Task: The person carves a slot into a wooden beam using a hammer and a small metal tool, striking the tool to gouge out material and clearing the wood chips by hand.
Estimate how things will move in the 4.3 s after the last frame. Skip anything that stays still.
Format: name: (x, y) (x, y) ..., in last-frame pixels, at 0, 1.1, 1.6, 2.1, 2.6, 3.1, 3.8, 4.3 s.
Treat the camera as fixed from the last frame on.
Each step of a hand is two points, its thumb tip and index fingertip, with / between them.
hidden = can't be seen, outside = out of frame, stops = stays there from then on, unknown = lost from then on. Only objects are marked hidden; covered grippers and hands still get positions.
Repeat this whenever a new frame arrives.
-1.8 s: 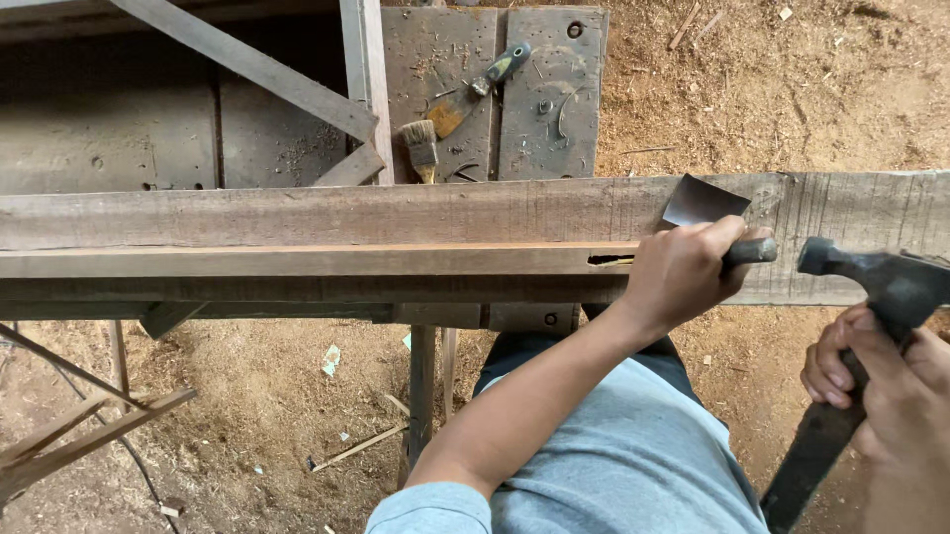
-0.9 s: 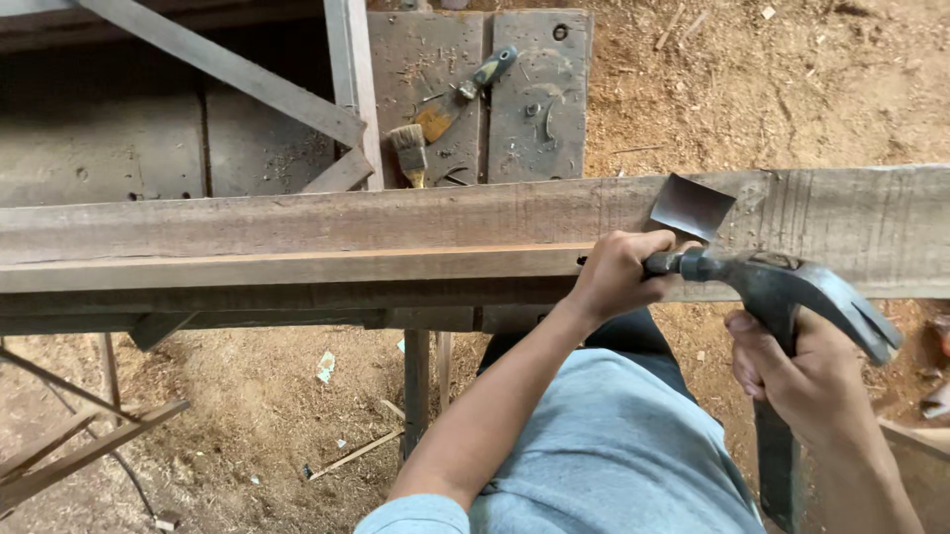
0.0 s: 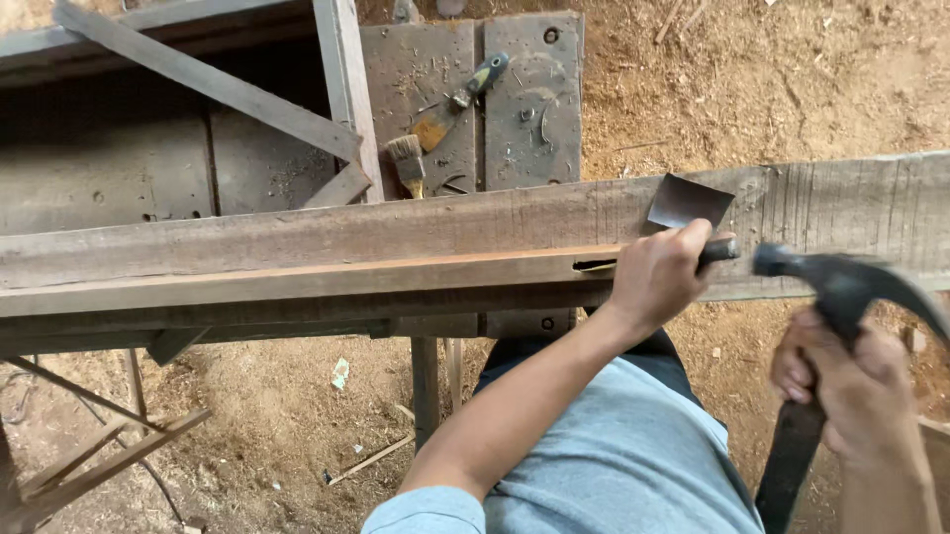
claw hammer: (834, 323) (824, 331) (948, 343) (828, 242) (926, 212) (891, 276) (849, 281) (874, 278)
metal chisel: (707, 252) (676, 258) (705, 225) (594, 214) (730, 241) (721, 266) (708, 266) (690, 269)
left hand: (724, 245)/(698, 251) (693, 256)/(683, 248) (743, 231)/(722, 227) (632, 200)/(622, 222) (747, 236)/(733, 220) (745, 264)/(722, 251) (740, 259)/(711, 255) (716, 259)/(688, 258)
right hand: (805, 318)/(793, 327) (785, 326)/(775, 345) (922, 331)/(906, 362) (793, 258)/(804, 283) (890, 220)/(908, 252) (851, 291)/(839, 296) (832, 296)/(817, 299) (828, 292)/(808, 291)

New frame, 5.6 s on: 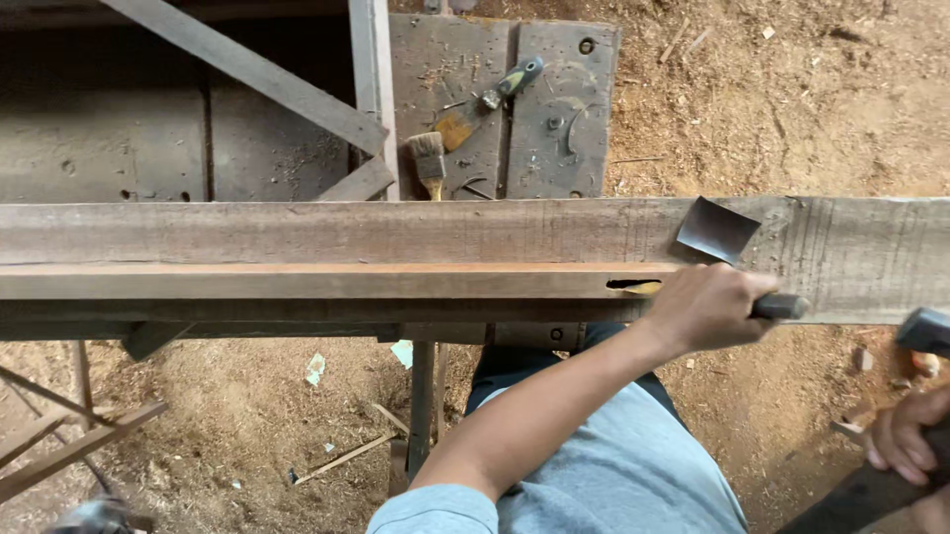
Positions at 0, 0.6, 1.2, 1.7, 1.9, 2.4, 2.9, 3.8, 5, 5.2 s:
claw hammer: (905, 475) (892, 389) (862, 389) (827, 377) (895, 385) (822, 370) (855, 386) (856, 431) (846, 427) (834, 419)
metal chisel: (757, 306) (760, 296) (733, 293) (719, 292) (750, 299) (719, 285) (716, 299) (754, 342) (746, 345) (739, 343)
left hand: (771, 311)/(760, 315) (808, 299)/(765, 308) (776, 297)/(734, 306) (748, 297)/(725, 305) (764, 300)/(752, 302) (732, 291)/(729, 292) (740, 300)/(725, 305) (756, 355)/(740, 353) (736, 349)/(725, 345) (729, 348)/(719, 346)
right hand: (911, 400)/(898, 429) (939, 364)/(862, 392) (883, 356)/(838, 391) (852, 354)/(812, 382) (909, 349)/(857, 389) (860, 336)/(812, 372) (868, 348)/(821, 383) (882, 414)/(833, 439) (839, 416)/(823, 429) (838, 418)/(817, 438)

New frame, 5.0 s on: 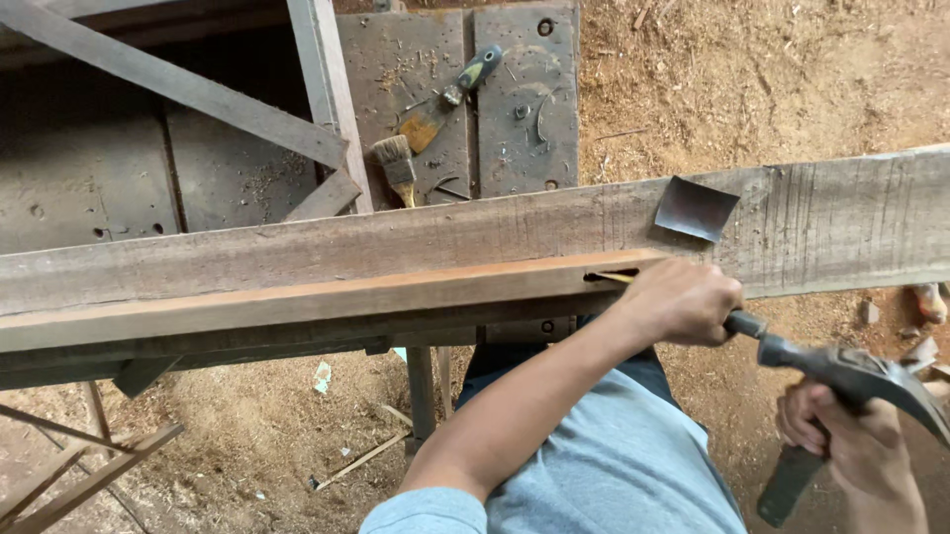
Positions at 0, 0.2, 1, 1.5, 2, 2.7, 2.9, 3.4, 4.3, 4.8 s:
claw hammer: (839, 393) (825, 386) (826, 360) (851, 360) (863, 357) (847, 351) (844, 356) (859, 367) (857, 390) (850, 391)
metal chisel: (732, 319) (725, 318) (717, 279) (730, 273) (731, 274) (724, 278) (712, 280) (717, 289) (733, 282) (724, 288)
left hand: (721, 324)/(711, 321) (715, 324)/(705, 322) (732, 271)/(713, 279) (751, 267)/(741, 278) (754, 273)/(747, 270) (740, 270)/(726, 285) (720, 271)/(724, 275) (739, 274)/(722, 287) (764, 282)/(773, 263) (753, 278)/(746, 284)
right hand: (830, 382)/(817, 396) (828, 386)/(809, 407) (817, 355)/(799, 376) (849, 336)/(832, 374) (872, 322)/(839, 362) (845, 321)/(838, 361) (833, 317)/(816, 362) (865, 324)/(843, 372) (861, 352)/(847, 386) (844, 351)/(828, 385)

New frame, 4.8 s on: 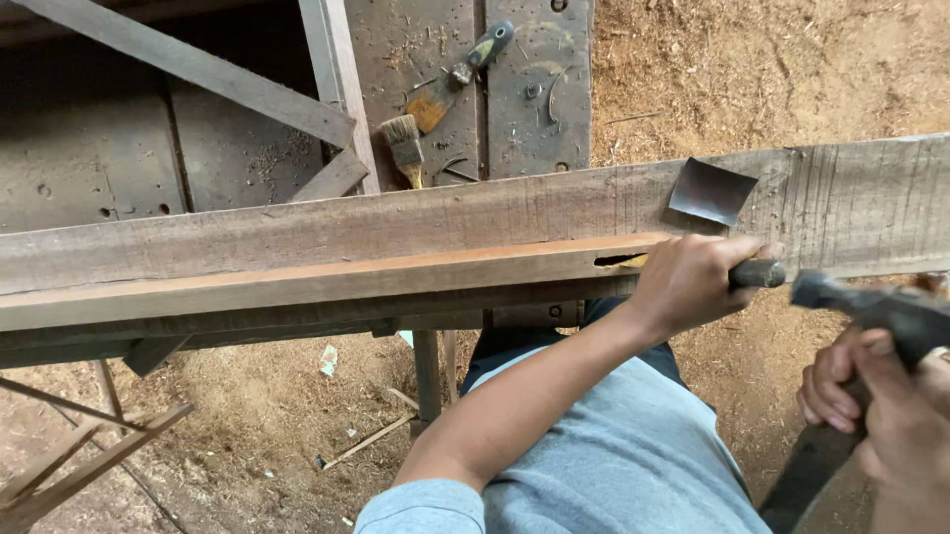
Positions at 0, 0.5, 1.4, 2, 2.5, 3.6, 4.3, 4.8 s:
claw hammer: (864, 378) (830, 345) (893, 341) (904, 304) (920, 316) (910, 320) (920, 331) (918, 337)
metal chisel: (738, 273) (711, 270) (713, 278) (741, 283) (761, 260) (753, 257) (764, 254) (763, 263)
left hand: (768, 263)/(761, 269) (740, 262)/(723, 277) (745, 272)/(725, 278) (774, 269)/(754, 273) (779, 259)/(763, 239) (768, 250)/(752, 237) (789, 270)/(781, 229) (783, 273)/(783, 241)
right hand: (860, 339)/(842, 372) (832, 329)/(817, 361) (873, 318)/(858, 354) (877, 296)/(863, 316) (899, 293)/(879, 327) (901, 289)/(883, 326) (910, 291)/(885, 329) (930, 296)/(898, 335)

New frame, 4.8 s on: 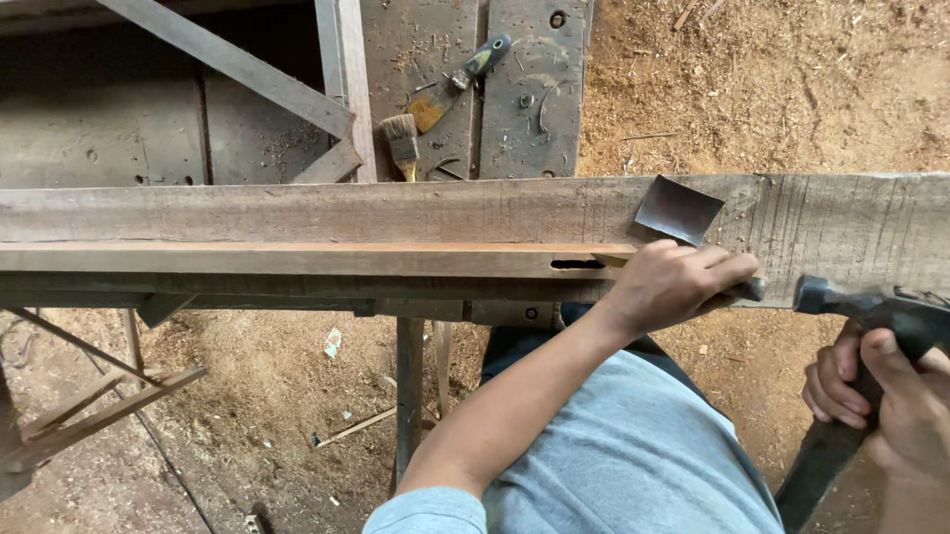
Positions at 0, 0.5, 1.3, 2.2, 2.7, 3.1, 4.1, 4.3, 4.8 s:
claw hammer: (870, 374) (820, 374) (805, 384) (780, 358) (859, 355) (849, 331) (827, 319) (772, 311) (836, 316)
metal chisel: (726, 285) (711, 309) (687, 323) (668, 305) (710, 268) (709, 264) (662, 275) (666, 265) (684, 272)
left hand: (744, 297)/(747, 265) (718, 305)/(724, 288) (705, 308)/(703, 303) (675, 297)/(675, 284) (722, 273)/(723, 250) (718, 263)/(713, 250) (678, 273)/(671, 263) (683, 260)/(667, 259) (710, 273)/(679, 269)
right hand: (882, 333)/(853, 370) (803, 367)/(795, 380) (767, 395)/(760, 383) (736, 364)/(733, 355) (830, 349)/(818, 364) (816, 314)/(812, 326) (782, 318)/(767, 308) (753, 308)/(747, 319) (802, 305)/(793, 314)

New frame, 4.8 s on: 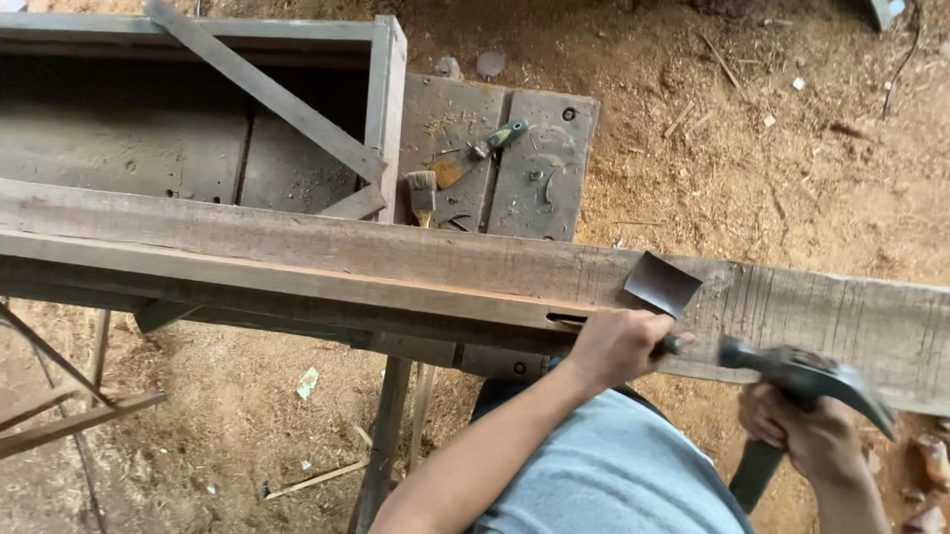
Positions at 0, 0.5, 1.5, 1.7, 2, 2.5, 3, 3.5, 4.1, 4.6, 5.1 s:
claw hammer: (794, 398) (791, 391) (782, 372) (807, 380) (796, 375) (862, 420) (771, 407) (729, 383) (762, 386) (731, 390) (778, 414)
metal chisel: (662, 343) (651, 328) (657, 316) (653, 313) (645, 316) (693, 354) (590, 321) (584, 309) (642, 333) (639, 337) (651, 346)
left hand: (685, 346)/(658, 340) (679, 320)/(647, 329) (678, 303)/(651, 316) (677, 303)/(650, 314) (665, 309)/(649, 317) (721, 350)/(709, 347) (631, 307)/(604, 332) (627, 308)/(604, 329) (670, 325)/(655, 333) (656, 343)/(642, 340) (666, 348)/(655, 335)
right hand: (765, 384)/(757, 392) (763, 381)/(762, 396) (758, 360)/(752, 375) (756, 353)/(759, 383) (751, 358)/(750, 386) (838, 393)/(832, 429) (733, 400)/(724, 418) (675, 375)/(666, 358) (709, 374)/(710, 399) (701, 387)/(707, 405) (733, 395)/(735, 418)

